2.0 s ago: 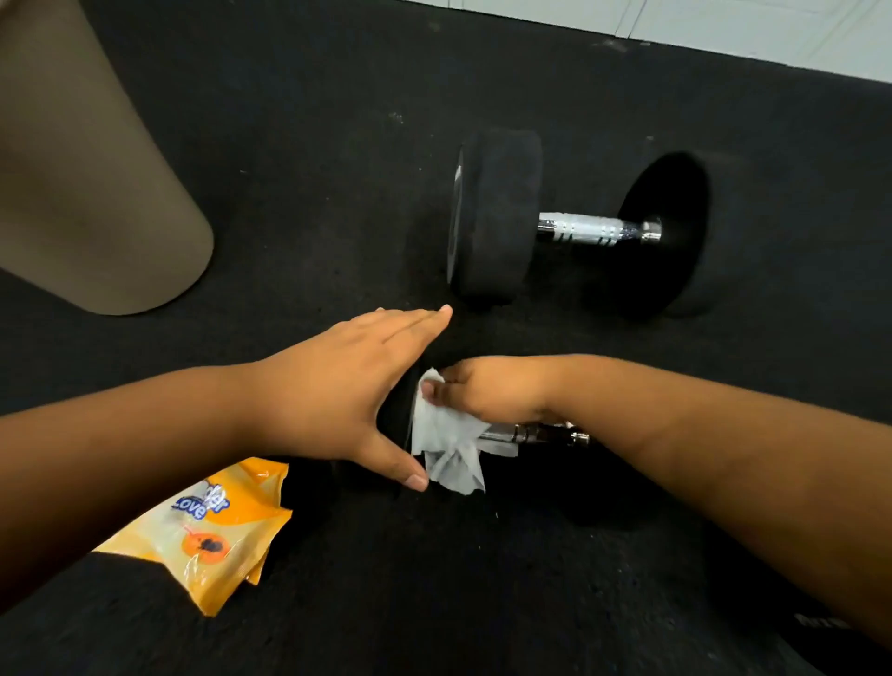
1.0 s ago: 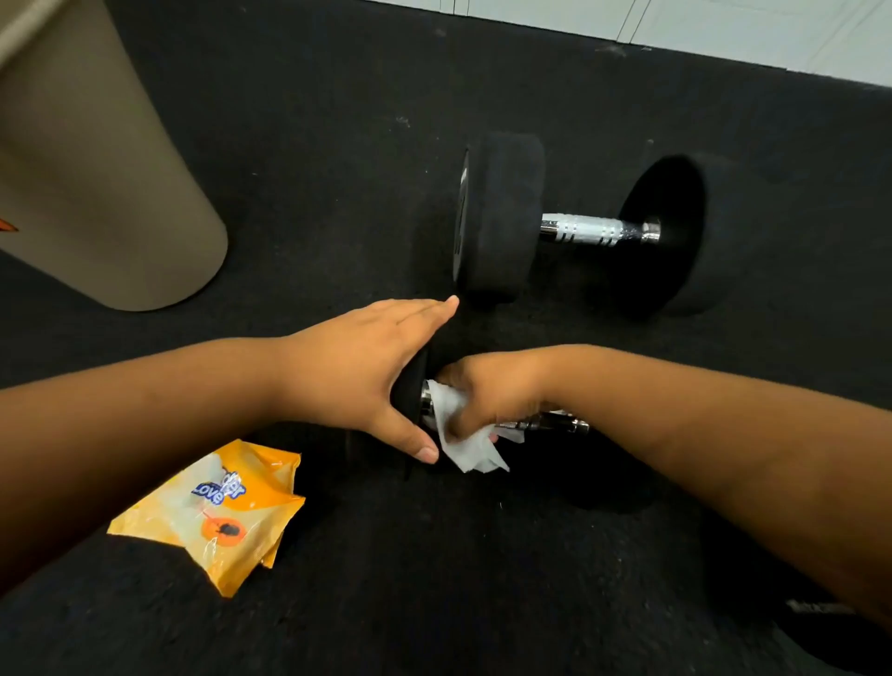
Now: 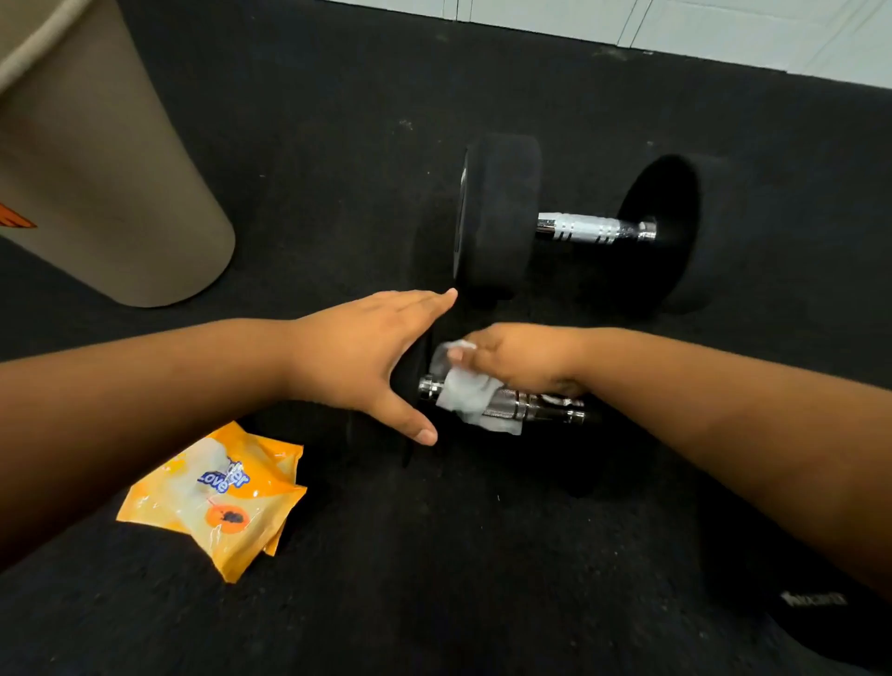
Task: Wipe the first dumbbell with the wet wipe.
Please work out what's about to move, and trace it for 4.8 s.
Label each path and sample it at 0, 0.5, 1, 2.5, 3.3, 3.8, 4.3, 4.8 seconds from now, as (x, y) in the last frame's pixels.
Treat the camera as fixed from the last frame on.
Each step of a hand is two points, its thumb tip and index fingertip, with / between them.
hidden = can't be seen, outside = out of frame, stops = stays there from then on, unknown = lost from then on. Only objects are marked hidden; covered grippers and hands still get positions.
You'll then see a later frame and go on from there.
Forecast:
white wet wipe: (470, 389) (531, 321) (561, 415) (567, 418) (546, 441) (547, 447) (538, 442) (540, 389)
left hand: (439, 436)/(460, 285) (531, 339)/(523, 319) (565, 460)/(559, 430) (566, 423)/(555, 390) (577, 448)/(548, 453) (578, 447)/(546, 461) (557, 453)/(534, 449) (564, 356)/(535, 377)
right hand: (443, 352)/(455, 375) (560, 267)/(517, 290) (617, 338)/(604, 301) (617, 321)/(591, 348) (626, 329)/(606, 360) (600, 343)/(580, 376) (592, 344)/(580, 380) (593, 335)/(580, 374)

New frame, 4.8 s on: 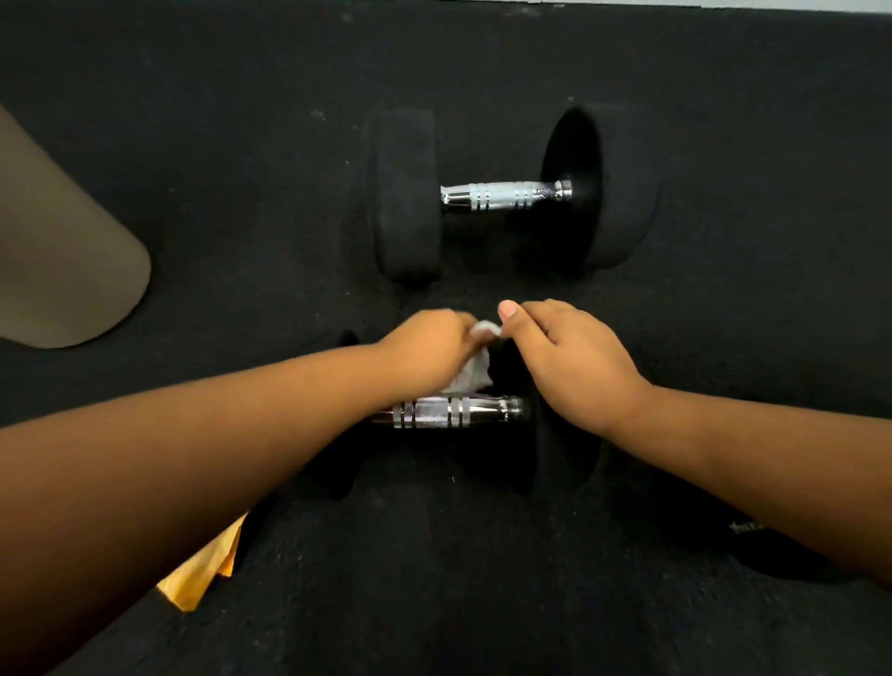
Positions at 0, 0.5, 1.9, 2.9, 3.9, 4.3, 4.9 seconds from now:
white wet wipe: (474, 365) (399, 421) (426, 357) (486, 409) (488, 417) (489, 420) (495, 423)
left hand: (492, 328)/(467, 354) (436, 391)/(426, 395) (438, 354)/(427, 350) (503, 409)/(502, 389) (500, 414)/(481, 403) (503, 419)/(492, 404) (514, 416)/(494, 415)
right hand: (507, 303)/(507, 344) (508, 307)/(510, 348) (501, 303)/(508, 337) (505, 309)/(515, 349) (504, 304)/(509, 339) (505, 309)/(511, 344) (505, 330)/(503, 348)

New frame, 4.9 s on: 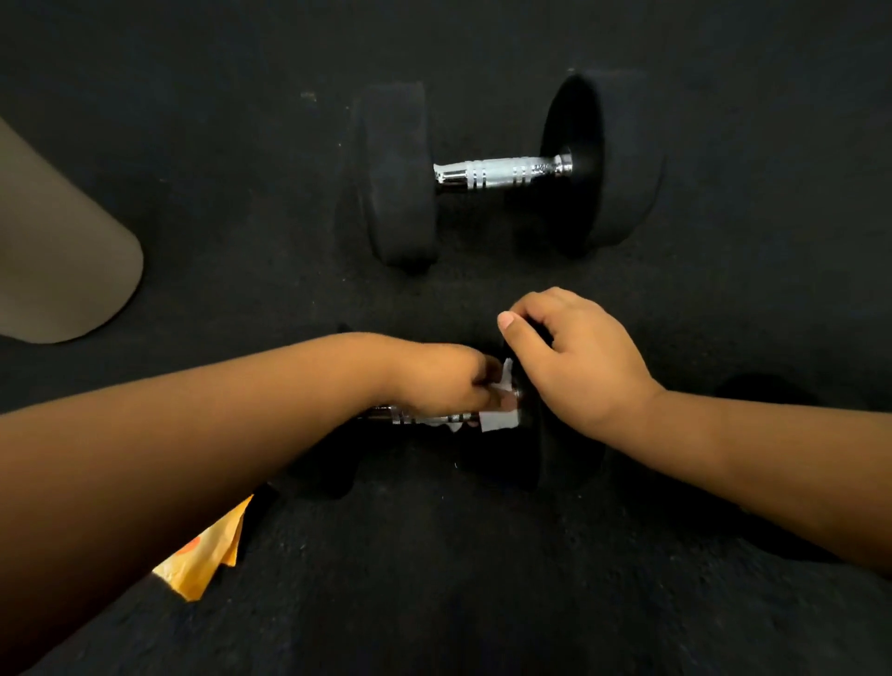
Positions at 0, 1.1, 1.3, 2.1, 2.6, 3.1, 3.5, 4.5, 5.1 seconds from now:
white wet wipe: (496, 408) (496, 408) (473, 388) (421, 440) (423, 361) (413, 330) (381, 286) (430, 256) (450, 269)
left hand: (516, 401)/(496, 401) (515, 412)/(491, 404) (506, 376)/(469, 386) (466, 408)/(458, 363) (429, 354)/(424, 349) (426, 294)/(419, 290) (347, 198)/(375, 262) (318, 236)/(342, 230) (338, 248)/(303, 195)
right hand: (503, 312)/(503, 331) (507, 319)/(502, 335) (504, 315)/(501, 331) (506, 320)/(503, 331) (495, 313)/(496, 322) (429, 316)/(455, 305) (465, 267)/(497, 268) (487, 205)/(459, 229) (515, 208)/(517, 208)

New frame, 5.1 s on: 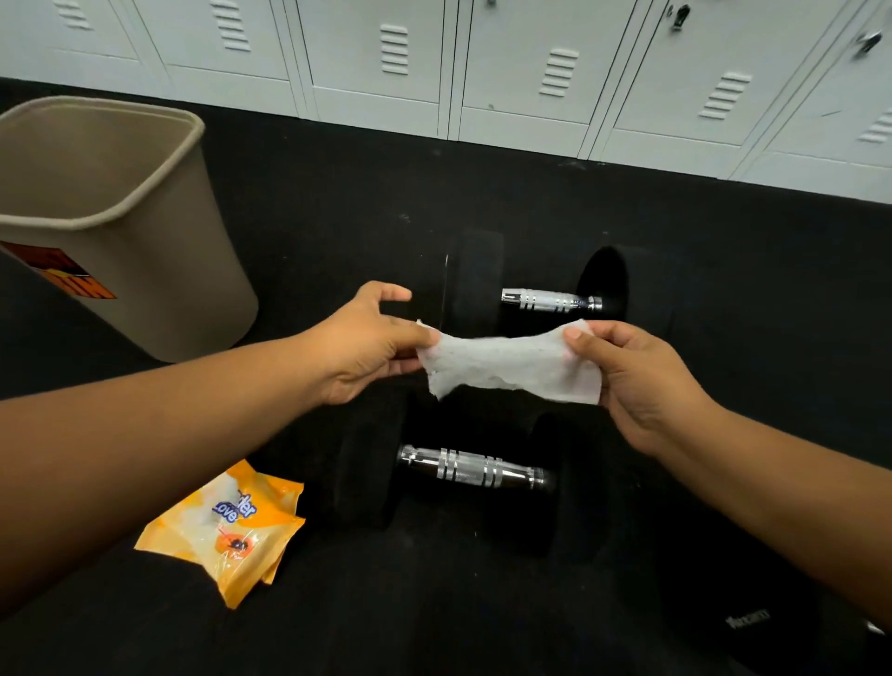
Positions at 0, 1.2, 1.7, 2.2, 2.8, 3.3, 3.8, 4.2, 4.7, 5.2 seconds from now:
white wet wipe: (510, 365) (441, 464) (419, 461) (421, 462) (426, 457) (417, 468) (419, 460) (462, 387) (454, 463) (471, 467)
left hand: (439, 337)/(417, 298) (491, 398)/(488, 400) (425, 396)/(430, 389) (421, 355)/(422, 358) (422, 366)/(419, 375) (422, 363)/(406, 379) (415, 358)/(404, 377) (417, 352)/(404, 374) (419, 347)/(400, 375) (419, 340)/(398, 371)
right hand: (563, 334)/(563, 333) (477, 468)/(488, 478) (407, 480)/(424, 447) (409, 449)/(420, 439) (413, 465)/(421, 452) (407, 454)/(425, 441) (408, 442)/(424, 445) (447, 385)/(464, 396) (437, 465)/(456, 448) (449, 468)/(453, 445)

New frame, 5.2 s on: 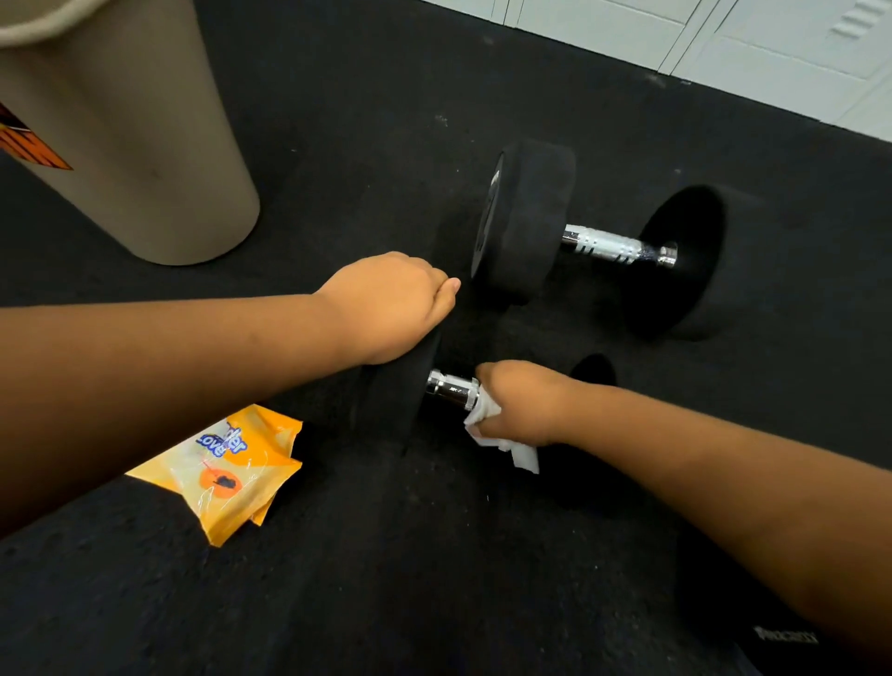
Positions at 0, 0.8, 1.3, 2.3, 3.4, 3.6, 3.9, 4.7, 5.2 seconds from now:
white wet wipe: (495, 429) (510, 363) (555, 403) (569, 426) (615, 320) (669, 256) (763, 160) (774, 107) (751, 127)
left hand: (456, 275)/(426, 310) (468, 277)/(439, 294) (557, 411)/(545, 405) (552, 432)/(554, 399) (668, 263)/(643, 289) (710, 243)/(671, 204) (778, 98)/(772, 77) outside/(720, 14) (755, 23)/(723, 7)
right hand: (470, 427)/(478, 403) (496, 328)/(514, 351) (616, 321)/(598, 336) (637, 354)/(603, 365) (650, 308)/(645, 306) (714, 244)/(725, 249) (830, 118)/(746, 143) (886, 110)/(867, 110) (843, 71)/(823, 99)

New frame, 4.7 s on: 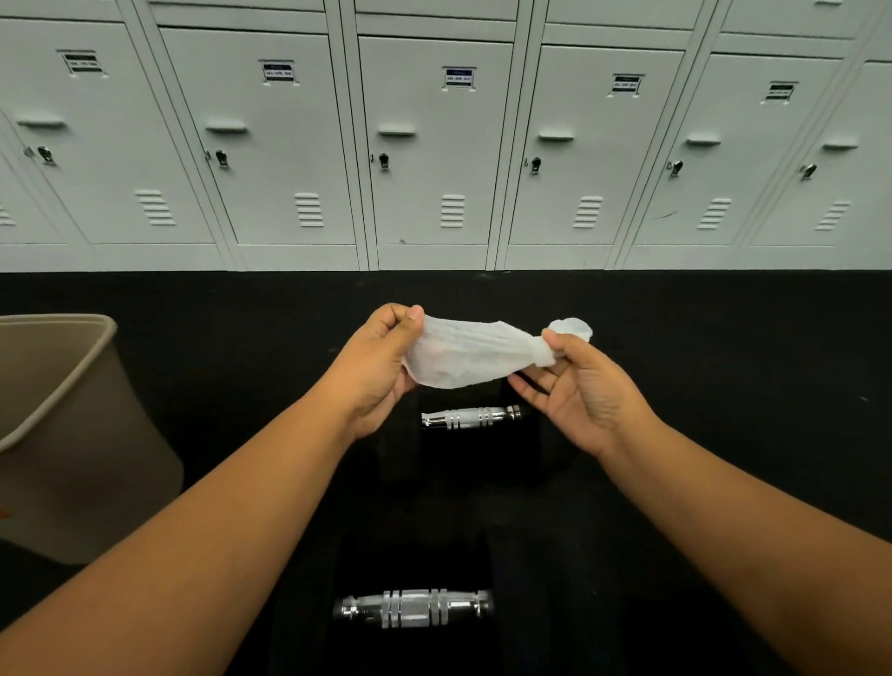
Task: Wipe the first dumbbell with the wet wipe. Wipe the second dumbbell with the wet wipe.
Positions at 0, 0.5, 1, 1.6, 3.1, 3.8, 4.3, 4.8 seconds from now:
white wet wipe: (482, 351) (478, 362) (460, 409) (457, 387) (484, 398) (510, 438) (505, 440) (499, 438)
left hand: (423, 312)/(428, 324) (449, 322)/(438, 310) (471, 334)/(471, 323) (418, 363)/(401, 353) (512, 370)/(514, 368) (509, 421)/(503, 409) (509, 425)/(506, 425) (515, 414)/(498, 424)
right hand: (536, 339)/(537, 333) (505, 328)/(509, 337) (472, 376)/(459, 374) (526, 365)/(519, 363) (530, 363)/(521, 354) stops

